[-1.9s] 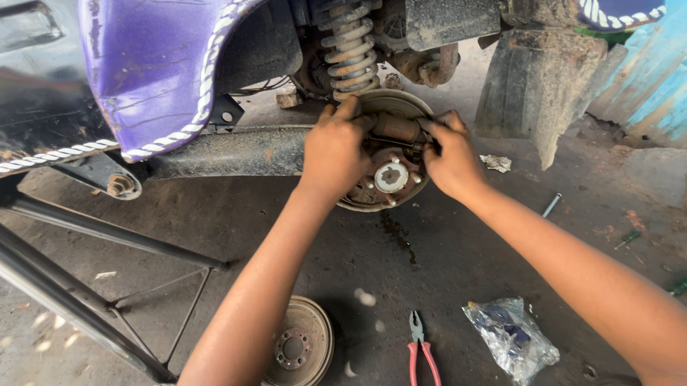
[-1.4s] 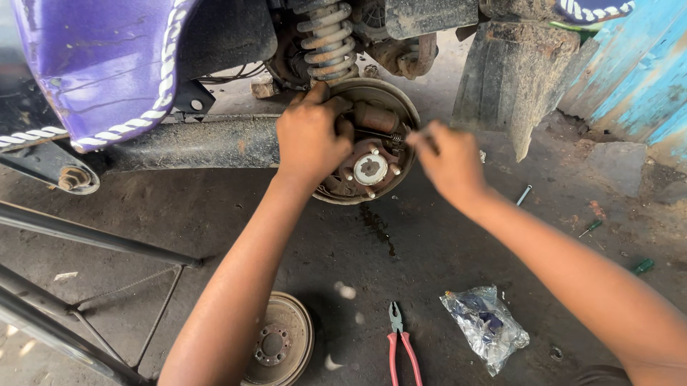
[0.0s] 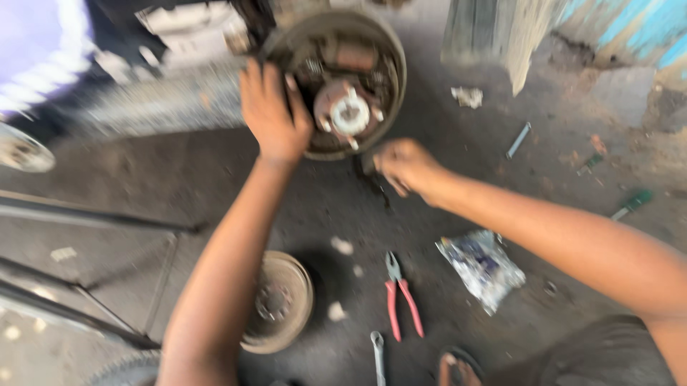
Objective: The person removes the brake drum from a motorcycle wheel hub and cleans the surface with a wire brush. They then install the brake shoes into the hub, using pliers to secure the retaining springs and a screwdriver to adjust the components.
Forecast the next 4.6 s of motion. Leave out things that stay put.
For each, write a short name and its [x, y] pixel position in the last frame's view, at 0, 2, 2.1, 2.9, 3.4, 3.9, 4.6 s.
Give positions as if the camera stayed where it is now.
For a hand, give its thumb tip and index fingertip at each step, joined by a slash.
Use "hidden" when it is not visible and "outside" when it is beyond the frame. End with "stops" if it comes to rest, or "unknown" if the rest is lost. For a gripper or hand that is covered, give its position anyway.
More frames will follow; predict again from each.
left hand: [288, 80]/[274, 66] [290, 98]/[285, 93] [282, 100]/[281, 85] [284, 126]/[282, 120] [290, 125]/[280, 119] [295, 117]/[285, 109] [294, 108]/[277, 115]
right hand: [377, 161]/[378, 156] [422, 363]/[420, 349] [408, 298]/[410, 283] [459, 58]/[435, 74] [369, 123]/[388, 124] [378, 125]/[388, 135] [369, 134]/[379, 150]

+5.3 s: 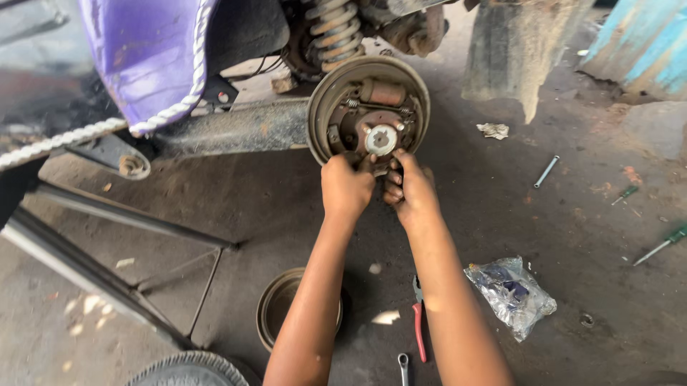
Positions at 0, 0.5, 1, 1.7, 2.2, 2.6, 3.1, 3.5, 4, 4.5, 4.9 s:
rusty four-stud wheel hub with silver centre: [380, 138] [385, 149] [405, 141] [385, 143] [380, 135] [379, 143] [384, 138] [369, 139] [383, 144] [382, 127] [381, 140]
left hand: [370, 159]/[359, 167] [381, 161]/[359, 139] [414, 179]/[412, 169] [364, 149]/[353, 148] [432, 159]/[430, 142] [370, 162]/[353, 170] [371, 154]/[365, 163] [415, 155]/[416, 142] [394, 205]/[384, 201] [375, 139]/[366, 144] [408, 180]/[408, 178]
right hand: [399, 153]/[396, 167] [377, 174]/[382, 189] [412, 214]/[412, 219] [401, 140]/[410, 135] [364, 144]/[375, 147] [341, 230]/[341, 230] [404, 113]/[418, 121] [352, 176]/[360, 182] [394, 192]/[390, 202] [403, 124]/[410, 137] [267, 263]/[289, 260]

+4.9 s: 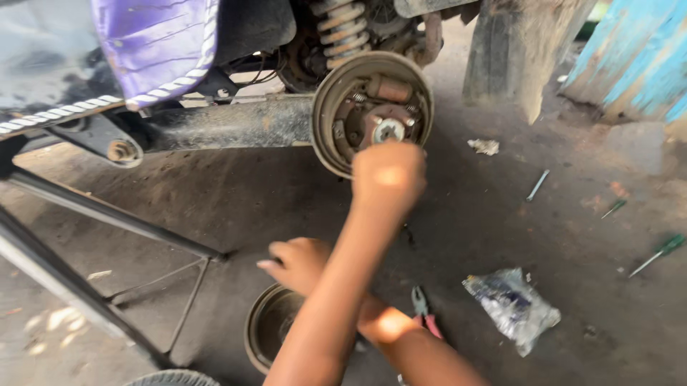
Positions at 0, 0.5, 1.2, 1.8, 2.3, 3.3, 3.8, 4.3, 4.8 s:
left hand: [412, 171]/[412, 169] [362, 122]/[344, 133] [378, 147]/[369, 145] [376, 148]/[367, 150] [376, 151]/[369, 148] [374, 140]/[376, 157] [286, 119]/[355, 112] [380, 130]/[384, 115] [381, 126]/[384, 113]
right hand: [268, 263]/[290, 261] [399, 116]/[412, 116] [406, 109]/[422, 121] [405, 108]/[418, 119] [404, 108]/[418, 114] [419, 121]/[411, 124] [420, 122]/[415, 106] [413, 135]/[418, 124] [415, 131]/[418, 117]

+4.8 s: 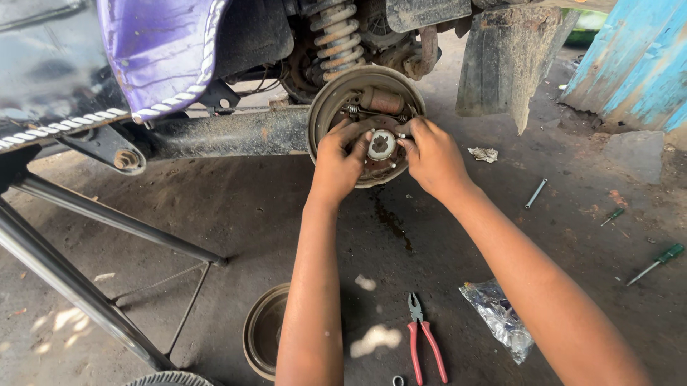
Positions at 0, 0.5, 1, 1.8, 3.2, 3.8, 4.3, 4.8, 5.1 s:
left hand: [369, 136]/[373, 124] [352, 147]/[362, 125] [342, 250]/[346, 231] [340, 251]/[350, 244] [369, 162]/[357, 125] [369, 159]/[355, 120] [359, 158]/[349, 118] [379, 189]/[354, 151] [451, 223]/[449, 180]
right hand: [404, 142]/[406, 129] [391, 167]/[380, 145] [397, 171]/[382, 141] [396, 168]/[382, 137] [390, 181]/[378, 143] [412, 148]/[411, 159] [379, 130]/[398, 135] [383, 120]/[394, 125] [346, 168]/[346, 148]

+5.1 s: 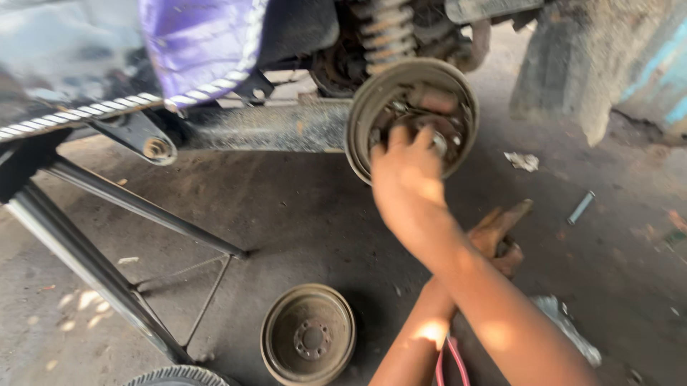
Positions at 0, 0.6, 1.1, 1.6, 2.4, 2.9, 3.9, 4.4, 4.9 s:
rusty four-stud wheel hub with silver centre: [434, 140] [429, 151] [427, 144] [428, 144] [423, 148] [427, 153] [426, 150] [426, 149] [428, 144]
left hand: [502, 244]/[505, 197] [403, 180]/[408, 142] [391, 198]/[406, 153] [388, 213]/[412, 157] [406, 219]/[404, 163] [451, 224]/[440, 191] [425, 178]/[428, 133] [412, 166]/[415, 138] [485, 224]/[482, 210]
right hand: [390, 174]/[392, 152] [454, 132]/[470, 132] [446, 126]/[459, 140] [458, 133]/[453, 154] [444, 145]/[455, 135] [391, 176]/[407, 150] [442, 169]/[455, 177] [445, 164]/[457, 175] [412, 173]/[410, 160]

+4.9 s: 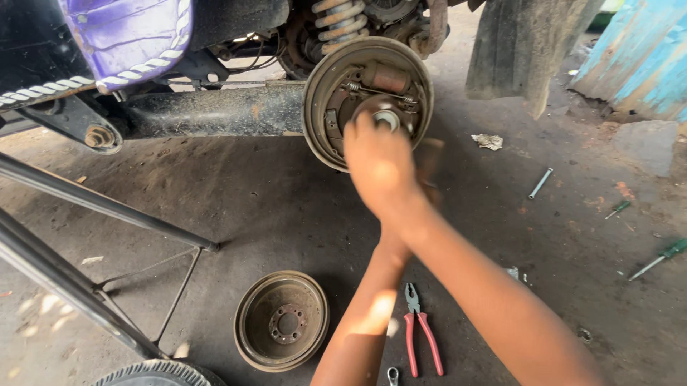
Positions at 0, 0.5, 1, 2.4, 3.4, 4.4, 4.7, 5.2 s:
red-handled pliers: [407, 318] [407, 318] [411, 304] [478, 209] [401, 216] [411, 211] [415, 241] [429, 232]
left hand: [438, 193]/[434, 180] [358, 256]/[358, 243] [345, 246]/[347, 239] [405, 194]/[393, 172] [404, 171]/[413, 157] [342, 152]/[361, 148] [323, 158]/[341, 154] [376, 181]/[381, 138]
right hand: [365, 146]/[362, 133] [379, 283]/[412, 259] [402, 320]/[422, 298] [425, 207]/[420, 199] [416, 157]/[410, 176] [398, 161]/[401, 176] [400, 175]/[416, 196] [400, 171]/[407, 191]

